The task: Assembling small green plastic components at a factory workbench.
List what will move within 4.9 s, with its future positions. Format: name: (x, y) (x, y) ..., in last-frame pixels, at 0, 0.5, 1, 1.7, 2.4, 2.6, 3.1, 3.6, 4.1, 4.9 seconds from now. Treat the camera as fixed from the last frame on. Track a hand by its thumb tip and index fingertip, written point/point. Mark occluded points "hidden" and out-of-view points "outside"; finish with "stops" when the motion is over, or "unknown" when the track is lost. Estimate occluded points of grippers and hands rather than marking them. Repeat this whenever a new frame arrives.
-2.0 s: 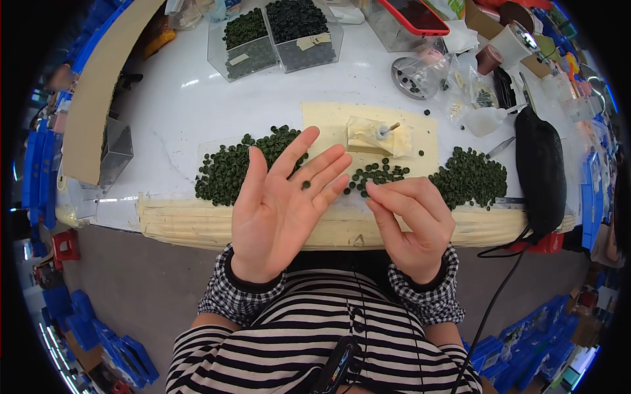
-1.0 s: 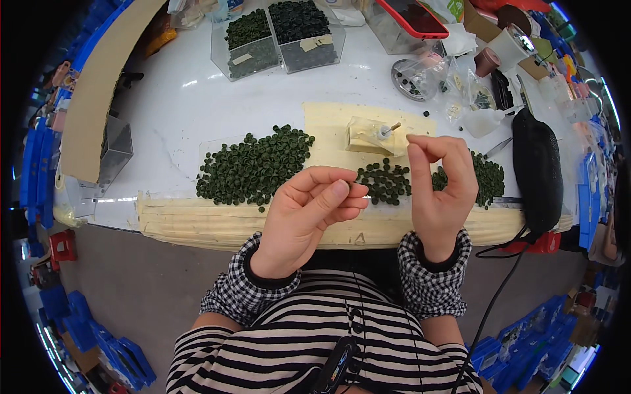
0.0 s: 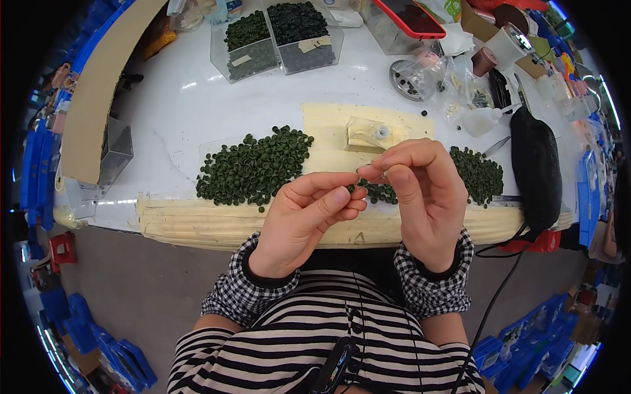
thin glue applicator stick: (376, 178) (374, 178) (384, 127) (389, 124) stops
small green plastic cap: (351, 188) (349, 188) (348, 188) (341, 183) (341, 185) (342, 186) (354, 199) (362, 208) (360, 203) (359, 199)
small green plastic disc: hidden hidden hidden hidden hidden (426, 170) (378, 189) (378, 184) (365, 199) (361, 198)
right hand: (391, 167)/(388, 163) (392, 163)/(389, 160) (396, 127)/(401, 118) (430, 158)/(433, 150) (427, 175)/(432, 172) (427, 173)/(434, 172) (384, 201)/(386, 186) (381, 193)/(384, 182) (371, 207)/(371, 197) (367, 218)/(366, 200)

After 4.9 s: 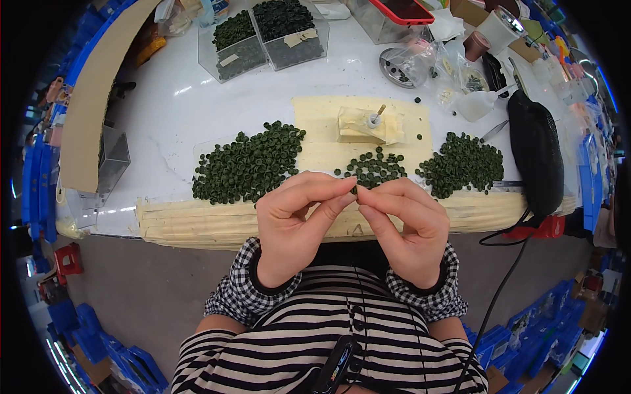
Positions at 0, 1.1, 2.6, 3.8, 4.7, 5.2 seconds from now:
small green plastic cap: (353, 190) (357, 193) (356, 192) (343, 187) (378, 182) (390, 181)
small green plastic disc: (355, 189) (360, 193) (359, 192) (346, 188) (381, 182) (393, 181)
left hand: (345, 201)/(351, 180) (348, 202)/(354, 186) (346, 201)/(350, 185) (333, 198)/(337, 178) (366, 191)/(372, 170) (378, 189)/(384, 171)
right hand: (363, 209)/(359, 190) (362, 213)/(358, 190) (363, 214)/(358, 189) (357, 1)/outside (445, 157)/(451, 109) (441, 24)/(428, 8)

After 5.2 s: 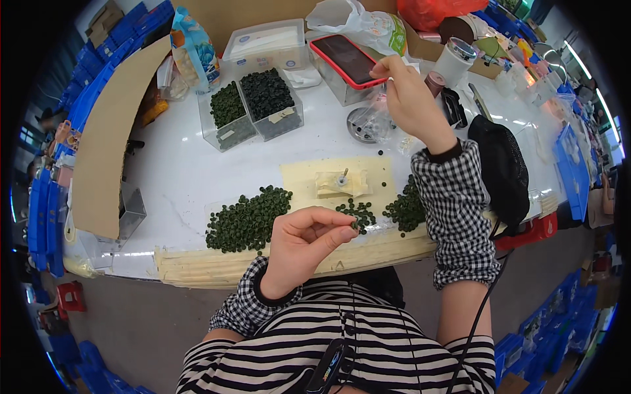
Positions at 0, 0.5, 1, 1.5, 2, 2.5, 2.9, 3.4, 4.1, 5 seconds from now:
small green plastic cap: (354, 227) (337, 221) (329, 216) (342, 211) (349, 200) (348, 202) (356, 201) (355, 202) (353, 203) (329, 223)
small green plastic disc: (356, 227) (339, 221) (331, 216) (344, 211) (351, 200) (350, 201) (357, 201) (356, 202) (355, 203) (330, 222)
left hand: (346, 234)/(349, 220) (330, 227)/(332, 215) (323, 221)/(324, 212) (335, 220)/(336, 205) (343, 209)/(345, 193) (343, 212)/(343, 199) (350, 211)/(351, 197) (348, 213)/(349, 197) (346, 212)/(350, 198) (320, 229)/(322, 220)
right hand: (392, 81)/(380, 69) (370, 51)/(360, 42) (383, 29)/(369, 19) (360, 221)/(355, 204) (363, 218)/(356, 194) (360, 220)/(353, 194) (369, 219)/(362, 196) (367, 221)/(360, 198) (363, 223)/(355, 201) (376, 218)/(371, 197)

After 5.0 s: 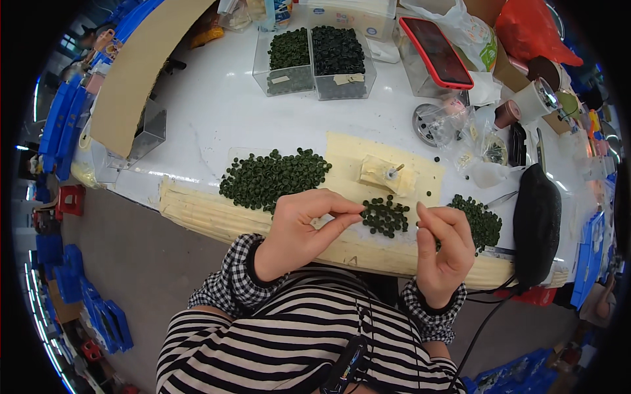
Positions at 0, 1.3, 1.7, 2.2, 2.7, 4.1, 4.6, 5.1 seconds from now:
thin glue applicator stick: (397, 169) (397, 169) (397, 169) (397, 169) (397, 169) (420, 183) (384, 201) (380, 200)
small green plastic cap: (363, 214) (360, 213) (360, 210) (361, 199) hidden hidden hidden hidden
small green plastic disc: (365, 214) (362, 213) (362, 210) (363, 199) hidden hidden hidden hidden
small green plastic cap: hidden hidden hidden hidden hidden (352, 194) (360, 205) (361, 205)
left hand: (351, 217)/(357, 208) (350, 219)/(356, 209) (351, 217)/(357, 207) (353, 203)/(357, 193) (315, 201)/(317, 190) (336, 192)/(358, 182) (346, 195)/(364, 195) (346, 196)/(363, 199)
right hand: (414, 228)/(419, 206) (367, 237)/(364, 213) (367, 234)/(364, 212) (399, 225)/(398, 206) (356, 227)/(350, 206) (434, 185)/(443, 181) (398, 190)/(395, 189) (395, 191)/(393, 189)

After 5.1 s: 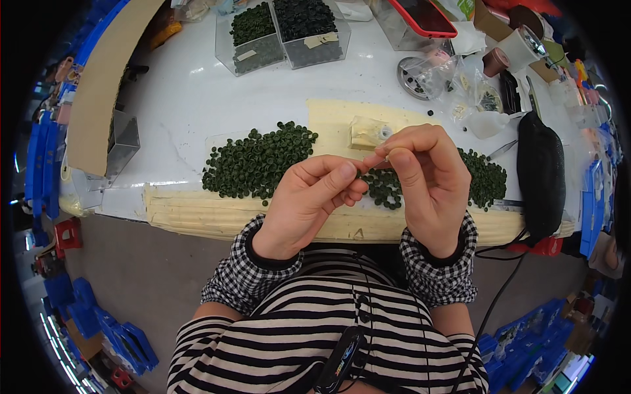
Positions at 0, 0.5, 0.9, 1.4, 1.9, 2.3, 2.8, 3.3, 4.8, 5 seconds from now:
thin glue applicator stick: (380, 163) (388, 139) (392, 126) stops
small green plastic cap: (358, 172) (346, 173) (340, 169) (340, 170) (340, 172) (351, 171) (366, 176) stops
left hand: (340, 165)/(360, 166) (329, 166)/(346, 160) (330, 173)/(342, 159) (330, 172)/(340, 160) (328, 176)/(340, 161) (339, 177)/(351, 160) (358, 185)/(364, 166) (361, 187)/(365, 166) stops
right hand: (396, 150)/(393, 149) (392, 128)/(399, 122) (464, 152)/(469, 148) (450, 170)/(456, 170) (453, 158)/(457, 156) (442, 161)/(445, 159) (376, 181)/(380, 175) (379, 179)/(383, 172) (375, 200)/(374, 178) (378, 197)/(376, 175)

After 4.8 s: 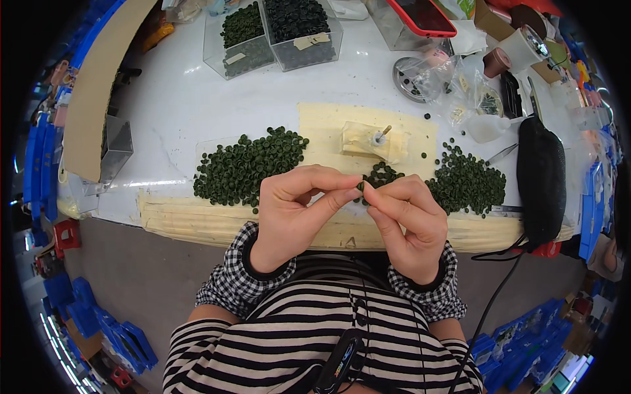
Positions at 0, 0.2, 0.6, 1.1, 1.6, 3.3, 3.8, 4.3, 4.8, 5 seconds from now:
small green plastic cap: (360, 186) (361, 185) (360, 185) (360, 185) (359, 185) (360, 184) (341, 194) (348, 192) (353, 189) (354, 190)
small green plastic disc: (363, 186) (364, 185) (363, 185) (363, 185) (362, 185) (363, 184) (343, 194) (350, 192) (356, 189) (357, 190)
left hand: (350, 199)/(355, 182) (351, 197)/(356, 180) (350, 195)/(356, 180) (352, 196)/(355, 179) (351, 195)/(356, 180) (350, 194)/(354, 177) (331, 198)/(336, 188) (337, 201)/(342, 185) (343, 200)/(346, 184) (343, 199)/(349, 184)
right hand: (366, 209)/(364, 188) (369, 206)/(367, 184) (367, 208)/(365, 185) (368, 208)/(366, 187) (367, 208)/(365, 185) (370, 207)/(367, 183) (398, 194)/(399, 169) (376, 207)/(373, 183) (361, 214)/(358, 189) (362, 214)/(359, 188)

